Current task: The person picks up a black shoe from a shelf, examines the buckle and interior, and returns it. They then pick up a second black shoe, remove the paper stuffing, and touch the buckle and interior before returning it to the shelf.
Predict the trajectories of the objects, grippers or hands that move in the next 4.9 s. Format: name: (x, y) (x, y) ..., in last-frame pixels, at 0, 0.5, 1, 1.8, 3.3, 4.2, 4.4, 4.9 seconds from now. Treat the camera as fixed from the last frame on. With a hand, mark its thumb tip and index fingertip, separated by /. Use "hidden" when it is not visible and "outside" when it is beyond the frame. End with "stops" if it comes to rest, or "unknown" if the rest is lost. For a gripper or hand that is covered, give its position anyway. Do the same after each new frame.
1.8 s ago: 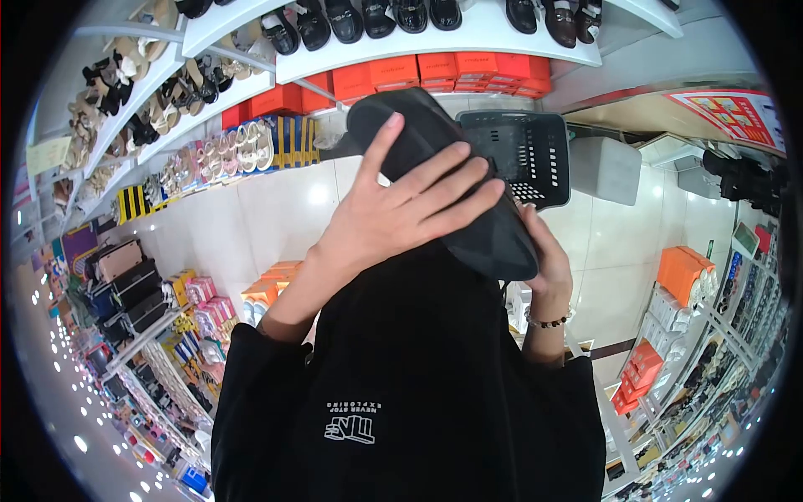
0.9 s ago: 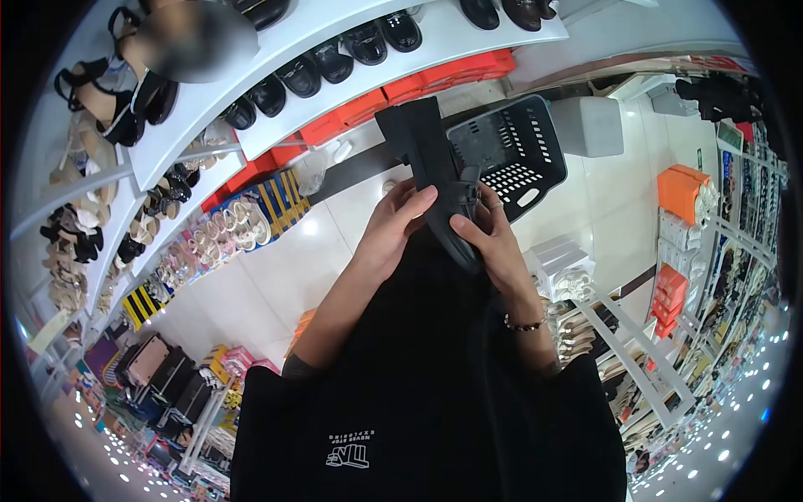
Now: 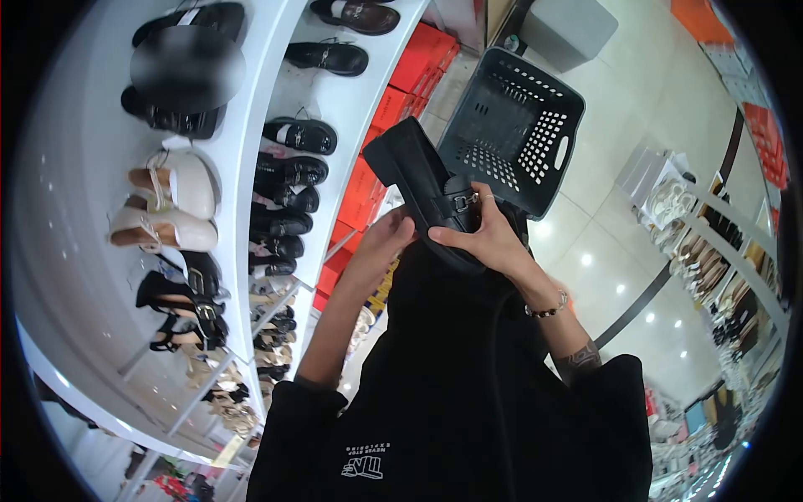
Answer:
black loafer with small side buckle: (427, 191) (369, 119) (308, 88) (325, 92) stops
dark plastic shopping basket: (512, 132) (512, 132) (512, 132) (512, 132) (513, 129) (511, 169) (499, 191) (498, 184)
left hand: (412, 221)/(418, 200) (257, 157)/(261, 128) (253, 162)/(262, 144) (253, 164)/(263, 144) (324, 433)/(306, 433) (333, 462)/(314, 460) (340, 456)/(318, 451) (328, 464)/(301, 458)
right hand: (435, 237)/(460, 187) (386, 154)/(403, 112) (324, 103)/(321, 80) (343, 114)/(343, 81) (490, 232)/(504, 221) (505, 292)/(515, 286) (495, 313)/(508, 302) (498, 294)/(510, 285)

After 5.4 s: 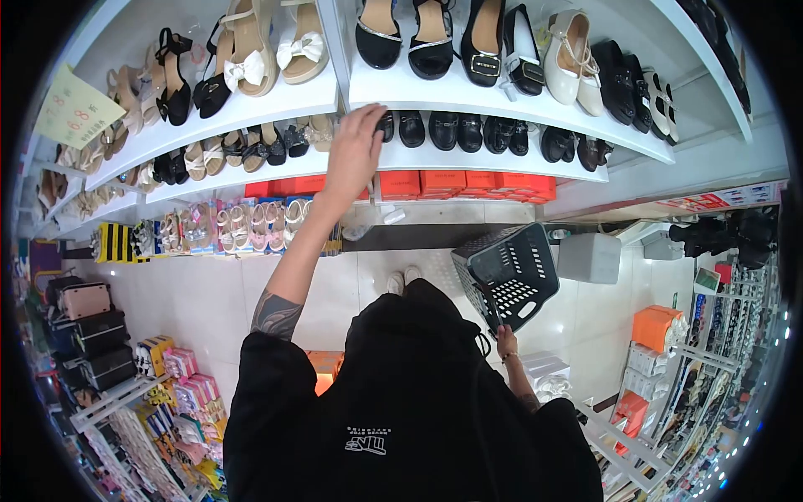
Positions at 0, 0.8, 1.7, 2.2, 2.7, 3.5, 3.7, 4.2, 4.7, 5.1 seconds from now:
black loafer with gold buckle: (385, 125) (385, 125) (385, 125) (385, 125) (385, 125) (385, 125) (385, 125) (391, 144) (448, 218) (529, 279)
white shoe stuffing: hidden hidden hidden hidden hidden hidden hidden hidden (442, 201) (538, 262)
left hand: (380, 135)/(384, 107) (371, 117)/(377, 96) (383, 122)/(381, 95) (391, 128)/(385, 95) (412, 172)/(411, 140) (392, 118)/(370, 106) (397, 112)/(377, 100) (396, 130)/(370, 112) (448, 230)/(444, 189) (522, 291)/(542, 249)
right hand: (500, 325)/(500, 328) (488, 294)/(497, 296) (495, 283)/(503, 286) (496, 280)/(502, 283) (497, 279)/(502, 285) (473, 281)/(475, 285) (468, 278)/(470, 283) (473, 262)/(475, 264) (526, 262)/(527, 252) (562, 285)/(558, 255)

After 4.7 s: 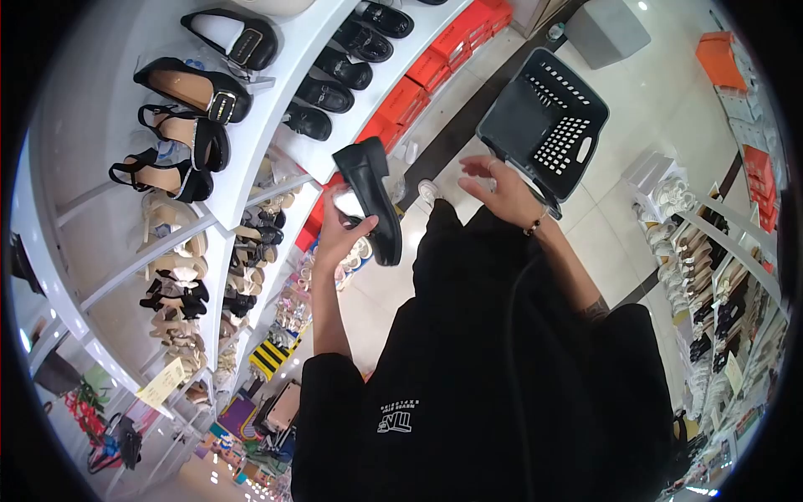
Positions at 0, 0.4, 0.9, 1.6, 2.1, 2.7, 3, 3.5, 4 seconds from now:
black loafer with gold buckle: (373, 201) (447, 246) (362, 229) (270, 300) (272, 310) (276, 318) (285, 306) stops
white shoe stuffing: (348, 203) (421, 238) (358, 186) (253, 281) (261, 284) (268, 290) (276, 271) (274, 286) (274, 281)
left hand: (374, 220)/(344, 187) (421, 290)/(427, 204) (281, 234)/(280, 215) (270, 323)/(267, 289) (282, 326)/(257, 303) (292, 329)/(269, 313) (299, 316)/(274, 298) (297, 325)/(268, 308) (295, 320)/(272, 307)
right hand: (464, 185)/(466, 163) (488, 224)/(471, 170) (442, 191)/(427, 185) (296, 485)/(306, 476) outside outside outside/(284, 501) outside/(301, 492) (298, 485)/(308, 479)

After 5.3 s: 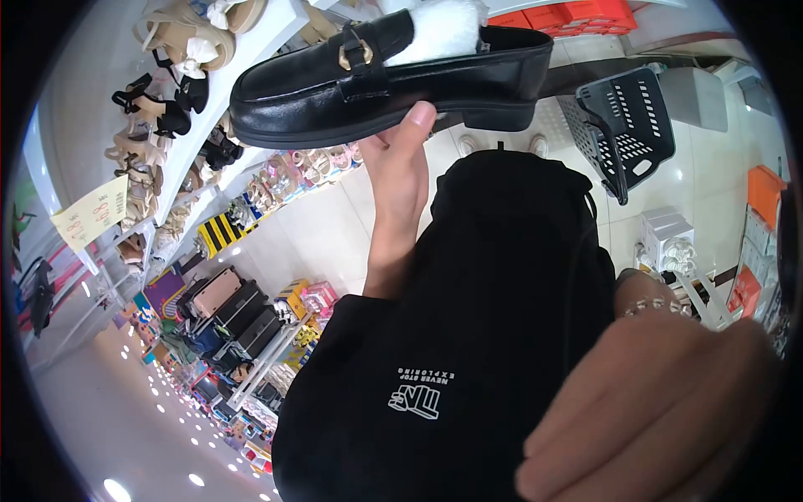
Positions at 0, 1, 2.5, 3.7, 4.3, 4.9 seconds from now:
black loafer with gold buckle: (395, 88) (394, 88) (378, 129) (375, 175) (364, 149) (289, 177)
white shoe stuffing: (442, 30) hidden (437, 111) (488, 156) (468, 148) (351, 194)
left hand: (426, 104)/(393, 67) (399, 112)/(415, 81) (401, 187)/(378, 95) (378, 265)/(372, 173) (379, 194)/(374, 125) (326, 219)/(317, 158)
right hand: (441, 443)/(495, 396) (459, 420)/(523, 406) (578, 146)/(563, 98) (595, 174)/(559, 119) (546, 182)/(541, 119) (358, 207)/(303, 178)

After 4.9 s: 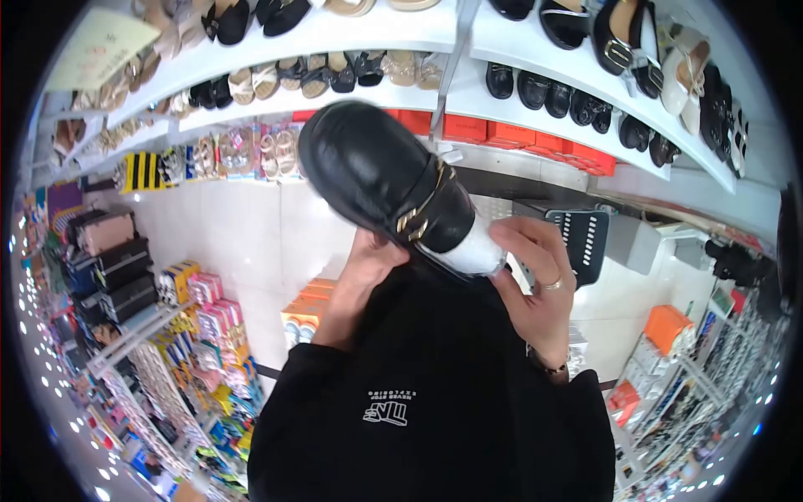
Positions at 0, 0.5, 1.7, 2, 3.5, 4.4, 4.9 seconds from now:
black loafer with gold buckle: (401, 195) (393, 183) (403, 207) (393, 201) (440, 212) (569, 222) (570, 226)
white shoe stuffing: (474, 251) (424, 206) (557, 189) (545, 202) (480, 231) (576, 274) (569, 288)
left hand: (406, 253)/(402, 184) (377, 204)/(408, 196) (370, 183)/(416, 177) (356, 186)/(400, 175) (434, 242)/(435, 215) (551, 265)/(543, 221) (553, 249)/(544, 224)
right hand: (489, 268)/(499, 232) (445, 234)/(422, 191) (583, 254)/(597, 215) (574, 256)/(594, 210) (490, 243)/(499, 216) (590, 278)/(608, 260) (577, 293)/(616, 267)

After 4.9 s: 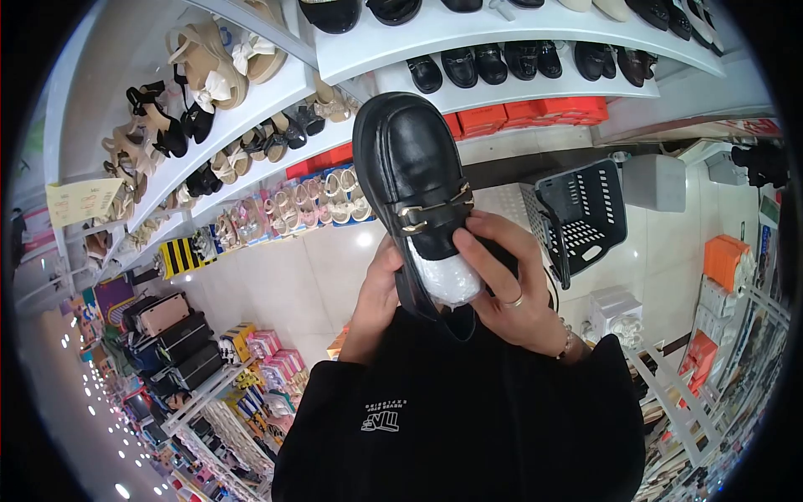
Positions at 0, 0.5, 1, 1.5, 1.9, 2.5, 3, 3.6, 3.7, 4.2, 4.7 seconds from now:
black loafer with gold buckle: (420, 207) (423, 213) (401, 204) (379, 253) (410, 241) (454, 212) (427, 210) (419, 191) (434, 190) (483, 208) (491, 222)
white shoe stuffing: (445, 276) (440, 291) (437, 288) (464, 296) (501, 285) (469, 270) (470, 241) (457, 168) (470, 167) (509, 176) (469, 206)
left hand: (402, 240)/(434, 210) (401, 252)/(435, 207) (386, 257)/(415, 194) (368, 239)/(425, 206) (419, 240)/(455, 201) (429, 242)/(465, 211) (417, 242)/(430, 208) (408, 225)/(382, 186) (356, 221)/(363, 178) (416, 198)/(419, 173) (471, 270)/(463, 215)
right hand: (460, 278)/(456, 239) (470, 285)/(458, 254) (455, 284)/(439, 250) (438, 328)/(435, 282) (482, 299)/(475, 273) (503, 299)/(523, 251) (498, 249)/(487, 210) (473, 229)/(471, 204) (490, 227)/(485, 204) (545, 214)/(541, 192) (519, 215)/(517, 175)

